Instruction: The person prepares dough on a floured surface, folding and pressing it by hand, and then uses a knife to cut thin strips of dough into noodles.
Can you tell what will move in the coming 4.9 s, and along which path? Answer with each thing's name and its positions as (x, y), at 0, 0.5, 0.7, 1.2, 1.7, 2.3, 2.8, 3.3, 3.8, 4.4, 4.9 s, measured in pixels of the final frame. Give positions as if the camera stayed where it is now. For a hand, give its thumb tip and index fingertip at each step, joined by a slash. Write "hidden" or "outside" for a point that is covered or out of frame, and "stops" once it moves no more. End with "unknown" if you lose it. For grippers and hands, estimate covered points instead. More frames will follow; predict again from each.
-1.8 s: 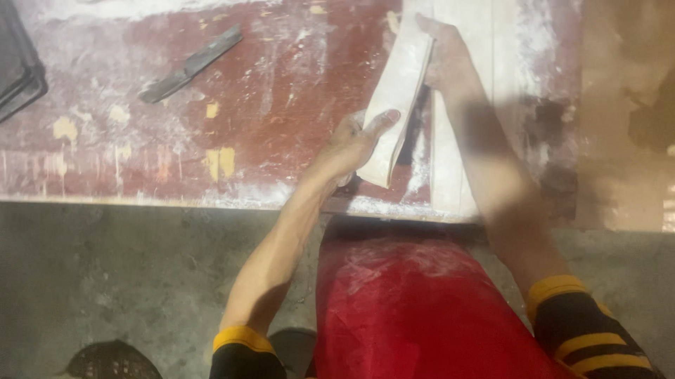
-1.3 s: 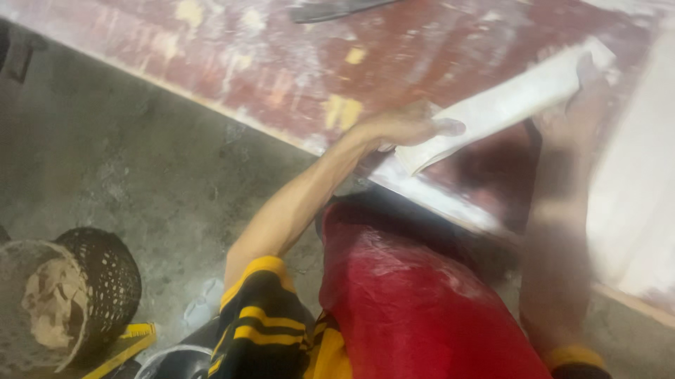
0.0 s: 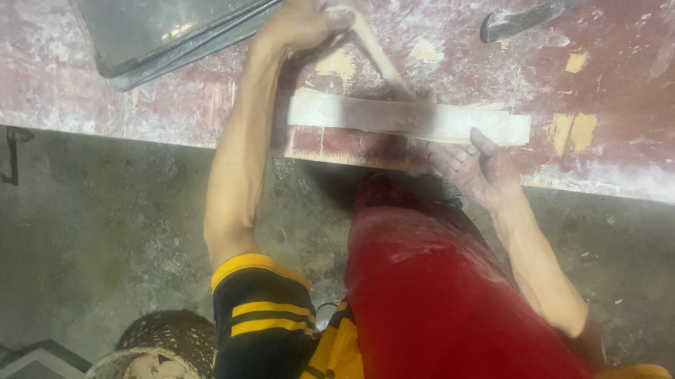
layered stack of long dough strips: (409, 118) (402, 123) (402, 123) (402, 123) (402, 123) (463, 116) (467, 125) (464, 111) (486, 123) (510, 120) (504, 124)
thin ragged dough trimmings: (378, 55) outside outside outside hidden hidden hidden hidden hidden outside outside
right hand: (474, 129)/(443, 133) (389, 37)/(395, 33) (433, 29)/(432, 30) outside (568, 139)/(564, 103) (492, 147)/(499, 105) (480, 155)/(486, 109) (489, 151)/(500, 106) (448, 157)/(452, 126) (466, 146)/(473, 128) outside

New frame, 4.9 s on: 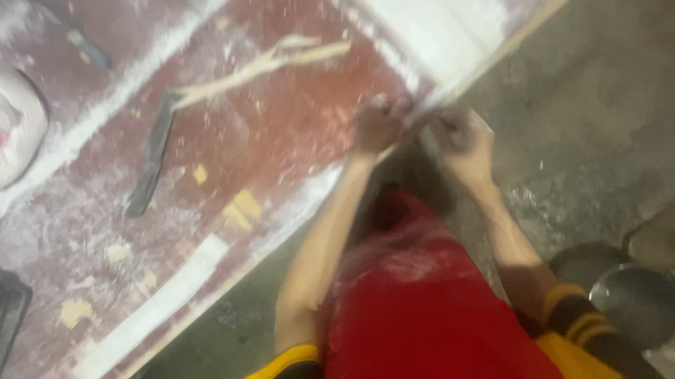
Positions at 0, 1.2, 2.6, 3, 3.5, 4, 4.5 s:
layered stack of long dough strips: (395, 32) (368, 37) (353, 61) (323, 148) (253, 220) (275, 199) (261, 203)
left hand: (407, 95)/(413, 95) (395, 50)/(409, 52) (338, 117)/(351, 124) (290, 205)/(295, 201) (210, 253)/(182, 243) (207, 251)/(191, 242) (242, 241)/(217, 215)
right hand: (434, 122)/(436, 117) (436, 63)/(428, 63) outside (356, 88)/(350, 64) (301, 185)/(303, 158) (343, 149)/(364, 108) (289, 210)/(255, 172)

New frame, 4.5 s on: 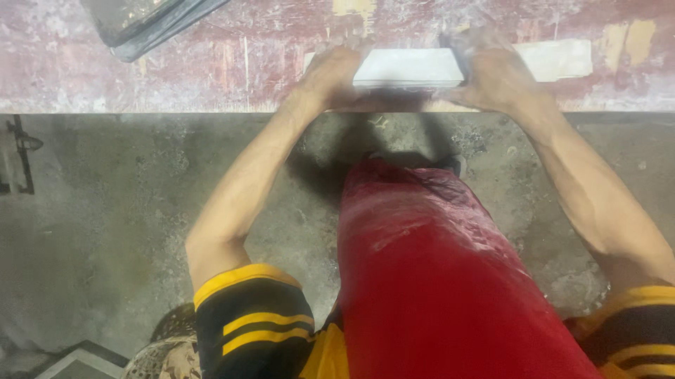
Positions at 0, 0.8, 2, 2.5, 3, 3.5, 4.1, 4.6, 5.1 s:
layered stack of long dough strips: (438, 66) (464, 80) (430, 70) (450, 72) (447, 100) (447, 100) (481, 64) (458, 54) (440, 42)
long metal knife: outside outside outside outside outside outside (259, 85) (295, 90) (313, 70)
left hand: (368, 90)/(369, 43) (354, 96)/(362, 43) (373, 85)/(357, 41) (374, 105)/(367, 42) outside outside (321, 134)/(315, 137) (355, 115)/(354, 123) (360, 111)/(362, 129)
right hand: (441, 100)/(451, 32) (504, 107)/(507, 66) (414, 101)/(422, 36) (437, 82)/(453, 28) outside outside (367, 96)/(347, 47) (346, 70)/(354, 39) (346, 51)/(340, 37)

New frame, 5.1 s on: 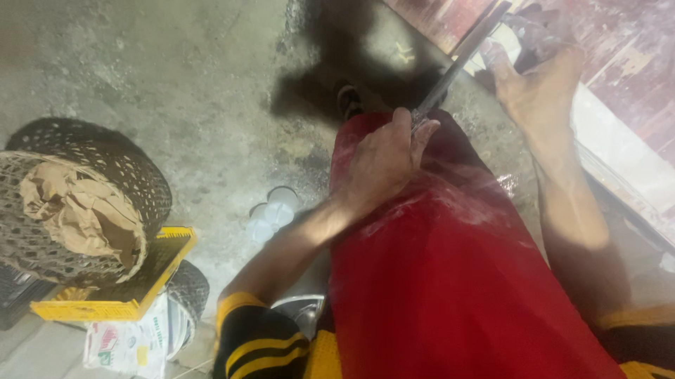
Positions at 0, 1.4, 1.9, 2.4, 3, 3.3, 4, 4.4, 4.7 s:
layered stack of long dough strips: (612, 142) (626, 143) (633, 142) (634, 140) (631, 133) (637, 132) (629, 137) (634, 145) (634, 141)
long metal knife: (456, 67) (480, 49) (483, 55) (484, 37) (482, 55) (482, 45) (480, 62) (462, 77) (482, 62)
left hand: (432, 120)/(412, 130) (460, 101)/(441, 114) (453, 117)/(432, 128) (459, 97)/(438, 106) (450, 125)/(429, 136) (456, 106)/(432, 115) (446, 128)/(424, 136) (442, 122)/(421, 132) (445, 126)/(428, 139)
right hand: (484, 41)/(491, 11) (495, 43)/(513, 30) (506, 35)/(519, 30) (499, 39)/(515, 25) (504, 32)/(523, 27) (503, 35)/(514, 26) (506, 41)/(523, 34) (504, 39)/(528, 30) (504, 42)/(520, 38)

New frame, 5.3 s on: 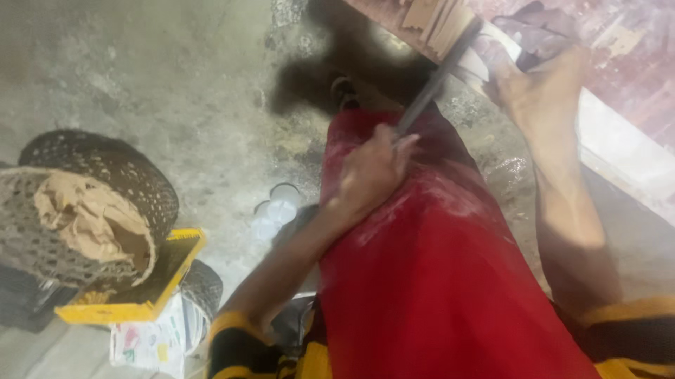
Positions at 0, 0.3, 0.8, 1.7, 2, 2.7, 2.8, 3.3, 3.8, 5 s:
layered stack of long dough strips: (614, 142) (611, 149) (599, 145) (610, 145) (617, 159) (614, 144) stops
long metal knife: (435, 82) (461, 67) (447, 62) (448, 77) (431, 67) (467, 72) (468, 73) (435, 85) (466, 78) (453, 72)
left hand: (416, 123)/(400, 132) (423, 133)/(408, 140) (429, 114)/(407, 126) (431, 122)/(408, 132) (401, 106)/(378, 114) (435, 139)/(411, 142) (431, 144)/(407, 148) (418, 132)/(397, 141) (435, 142)/(412, 147) (439, 118)/(415, 133)
right hand: (483, 43)/(493, 36) (485, 43)/(497, 39) (471, 55)/(479, 48) (480, 52)/(492, 33) (480, 62)/(493, 49) (494, 45)/(501, 38) (494, 46)/(500, 39) (482, 58)/(493, 46) (496, 50)/(507, 36) (489, 65)/(495, 51)

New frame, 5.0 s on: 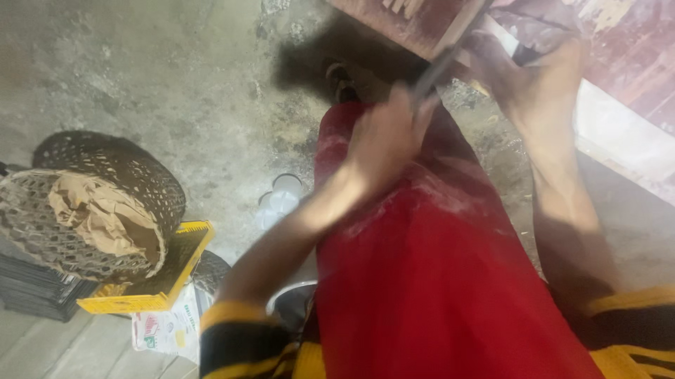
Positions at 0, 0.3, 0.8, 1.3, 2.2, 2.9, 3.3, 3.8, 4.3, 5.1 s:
layered stack of long dough strips: (617, 128) (621, 143) (627, 137) (617, 139) (616, 139) (619, 136) (621, 146) (623, 142) (629, 143) (610, 139)
long metal knife: (447, 55) (432, 76) (465, 63) (435, 70) (450, 54) (458, 69) (451, 61) (465, 68) (459, 57) (447, 72)
left hand: (434, 105)/(411, 122) (405, 126)/(391, 131) (431, 135)/(406, 139) (418, 121)/(396, 133) (441, 101)/(415, 113) (427, 136)/(403, 144) (432, 113)/(410, 121) (438, 136)/(413, 143) (434, 111)/(413, 122) (431, 122)/(409, 137)
right hand: (482, 46)/(487, 30) (476, 45)/(493, 31) (490, 37)/(501, 29) (472, 48)/(491, 32) (472, 53)/(481, 32) (484, 43)/(487, 37) (479, 51)/(485, 35) (490, 52)/(500, 44) (486, 54)/(493, 38) (486, 52)/(485, 42)

